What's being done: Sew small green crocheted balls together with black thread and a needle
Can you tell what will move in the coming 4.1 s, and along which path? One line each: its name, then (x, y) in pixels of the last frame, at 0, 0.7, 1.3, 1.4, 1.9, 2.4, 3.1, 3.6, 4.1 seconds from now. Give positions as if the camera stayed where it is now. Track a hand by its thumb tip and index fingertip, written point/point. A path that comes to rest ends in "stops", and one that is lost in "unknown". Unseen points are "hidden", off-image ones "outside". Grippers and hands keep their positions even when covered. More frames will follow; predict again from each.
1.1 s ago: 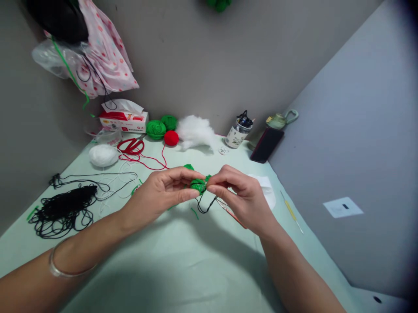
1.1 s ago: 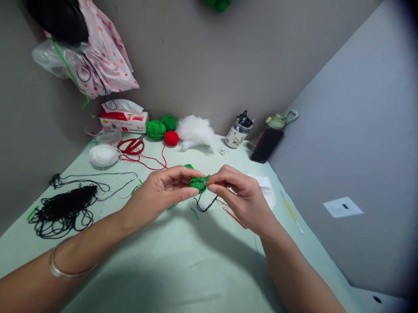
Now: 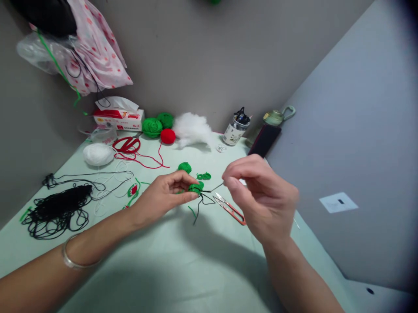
small green crocheted ball: (195, 189) (190, 182) (191, 179) (191, 180) (194, 182) (194, 188) (192, 188) (203, 214) (202, 216)
needle with black thread: (214, 189) (257, 179) (203, 188) (203, 189) (202, 194) (200, 200) (195, 192) (215, 198) (251, 181)
left hand: (201, 194)/(198, 187) (195, 186)/(194, 176) (194, 183)/(194, 173) (194, 182)/(195, 174) (197, 192)/(199, 176) (195, 197)/(201, 184) (197, 196)/(199, 186) (207, 215)/(207, 216) (207, 209)/(210, 222)
right hand: (227, 178)/(228, 186) (298, 152)/(302, 145) (210, 185)/(204, 191) (211, 185)/(206, 192) (203, 184)/(204, 191) (202, 189)/(205, 195) (201, 186)/(194, 186) (224, 163)/(226, 171) (283, 142)/(292, 149)

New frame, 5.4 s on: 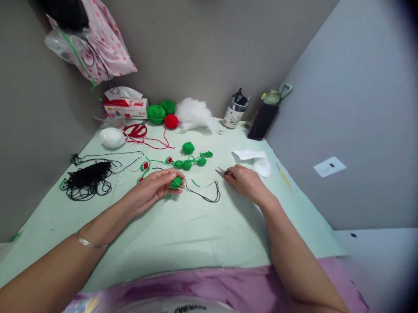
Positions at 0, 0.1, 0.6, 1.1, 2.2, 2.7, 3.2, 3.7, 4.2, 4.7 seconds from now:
small green crocheted ball: (176, 183) (176, 182) (180, 182) (188, 190) (190, 196) (191, 199) (183, 189) (178, 189) (176, 179) (176, 179)
orange thread snips: (226, 174) (227, 174) (222, 176) (197, 188) (195, 190) (195, 192) (224, 179) (246, 169) stops
needle with black thread: (209, 198) (209, 198) (209, 198) (209, 198) (209, 198) (209, 198) (209, 198) (210, 199) (219, 163) (218, 168)
left hand: (178, 173)/(183, 178) (178, 173)/(183, 178) (182, 177)/(189, 175) (189, 192)/(195, 178) (190, 193)/(195, 179) (192, 197)/(197, 180) (186, 192)/(191, 173) (184, 189)/(189, 174) (170, 169)/(171, 171) (171, 174)/(170, 176)
right hand: (228, 176)/(227, 178) (226, 178)/(226, 177) (221, 173)/(217, 173) (200, 190)/(193, 193) (196, 194)/(194, 198) (198, 193)/(195, 196) (225, 171)/(220, 172) (220, 181)/(216, 185) (260, 150)/(263, 151) (265, 148)/(268, 148)

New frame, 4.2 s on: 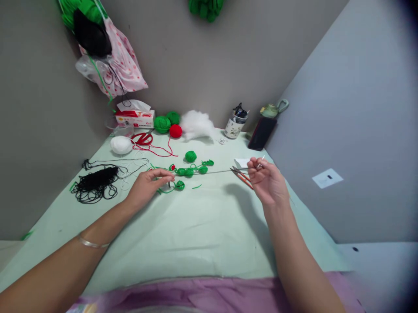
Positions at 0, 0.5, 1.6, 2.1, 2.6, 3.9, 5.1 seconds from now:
small green crocheted ball: (181, 172) (181, 172) (181, 172) (181, 172) (181, 172) (181, 171) (195, 183)
needle with black thread: (219, 171) (218, 176) (197, 189) (192, 199) (198, 199) (216, 189) (210, 199)
left hand: (174, 176)/(174, 178) (174, 181)/(173, 183) (189, 184)/(187, 188) (194, 192)/(194, 195) (193, 200)/(186, 202) (182, 174)/(185, 175) (194, 180)/(201, 180)
right hand: (258, 161)/(261, 161) (262, 159)/(265, 159) (199, 192)/(199, 194) (192, 207)/(186, 208) (199, 195)/(198, 200) (219, 178)/(215, 180) (209, 194)/(204, 197)

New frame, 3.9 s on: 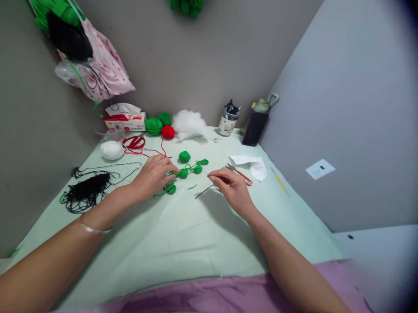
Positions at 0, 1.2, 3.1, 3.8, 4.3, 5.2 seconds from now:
small green crocheted ball: (174, 173) (188, 184) hidden (185, 177) (190, 186) (190, 183)
needle with black thread: (206, 189) (200, 200) (205, 211) (196, 199) stops
left hand: (175, 176)/(179, 176) (186, 181)/(193, 180) (249, 179)/(255, 160) (185, 179)/(186, 174) (191, 186)/(192, 182) (193, 189)/(192, 179)
right hand: (211, 177)/(208, 180) (201, 194)/(197, 197) (201, 177)/(198, 178) (196, 191)/(187, 186) (195, 191)/(196, 195) (198, 187)/(198, 192)

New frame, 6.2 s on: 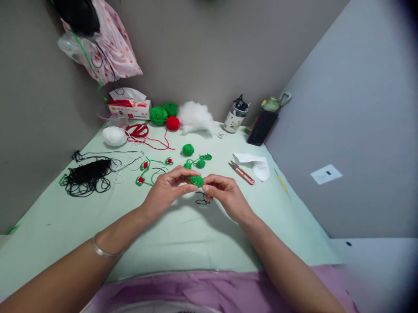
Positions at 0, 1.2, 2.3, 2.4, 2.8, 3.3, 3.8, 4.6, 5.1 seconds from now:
small green crocheted ball: (197, 181) (196, 180) (199, 186) (200, 186) (199, 185) (200, 187) (196, 183) (202, 194) (198, 190)
needle with black thread: (202, 197) (202, 196) (199, 201) (199, 201) (198, 202) (199, 203) (200, 198) (219, 184) (218, 180)
left hand: (199, 187)/(199, 176) (198, 185)/(197, 175) (201, 193)/(204, 183) (201, 192)/(203, 182) (201, 192)/(203, 179) (201, 193)/(203, 183) (200, 189)/(200, 181) (205, 193)/(210, 185) (201, 187)/(204, 186)
right hand: (202, 187)/(200, 187) (203, 190)/(199, 187) (199, 192)/(201, 193) (201, 192)/(200, 193) (202, 194)/(198, 190) (201, 194)/(198, 186) (209, 181)/(205, 178) (239, 160)/(238, 164) (239, 159)/(239, 165)

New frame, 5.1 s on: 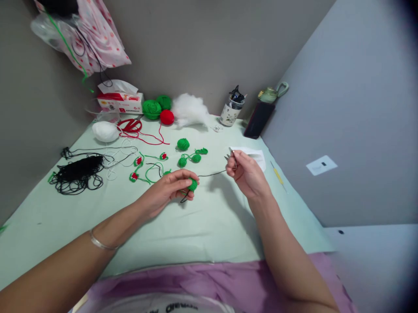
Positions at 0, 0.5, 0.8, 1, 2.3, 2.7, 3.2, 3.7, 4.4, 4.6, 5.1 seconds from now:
small green crocheted ball: (193, 184) (192, 184) (187, 179) (181, 177) (191, 180) (190, 181) (188, 176) (186, 174) (189, 174) (185, 170) (187, 169)
needle with black thread: (213, 174) (200, 186) (194, 184) (191, 187) (223, 166) (222, 167) (198, 185) (200, 186) (194, 181) (189, 184) (194, 187)
left hand: (195, 181)/(198, 180) (201, 186)/(201, 186) (198, 181)/(195, 180) (194, 177)/(192, 181) (190, 176)/(195, 176) (191, 182)/(195, 176) (190, 175)/(196, 174) (190, 173)/(192, 173) (192, 180)/(189, 171) (188, 175)/(186, 164) (188, 174)/(189, 164)
right hand: (234, 151)/(234, 158) (203, 169)/(202, 171) (196, 175)/(196, 179) (195, 176)/(195, 180) (266, 142)/(265, 145) (256, 146)/(256, 147) (198, 173)/(195, 180) (204, 170)/(202, 178) (196, 182)/(188, 187) (194, 187)/(185, 188) (194, 182)/(198, 188)

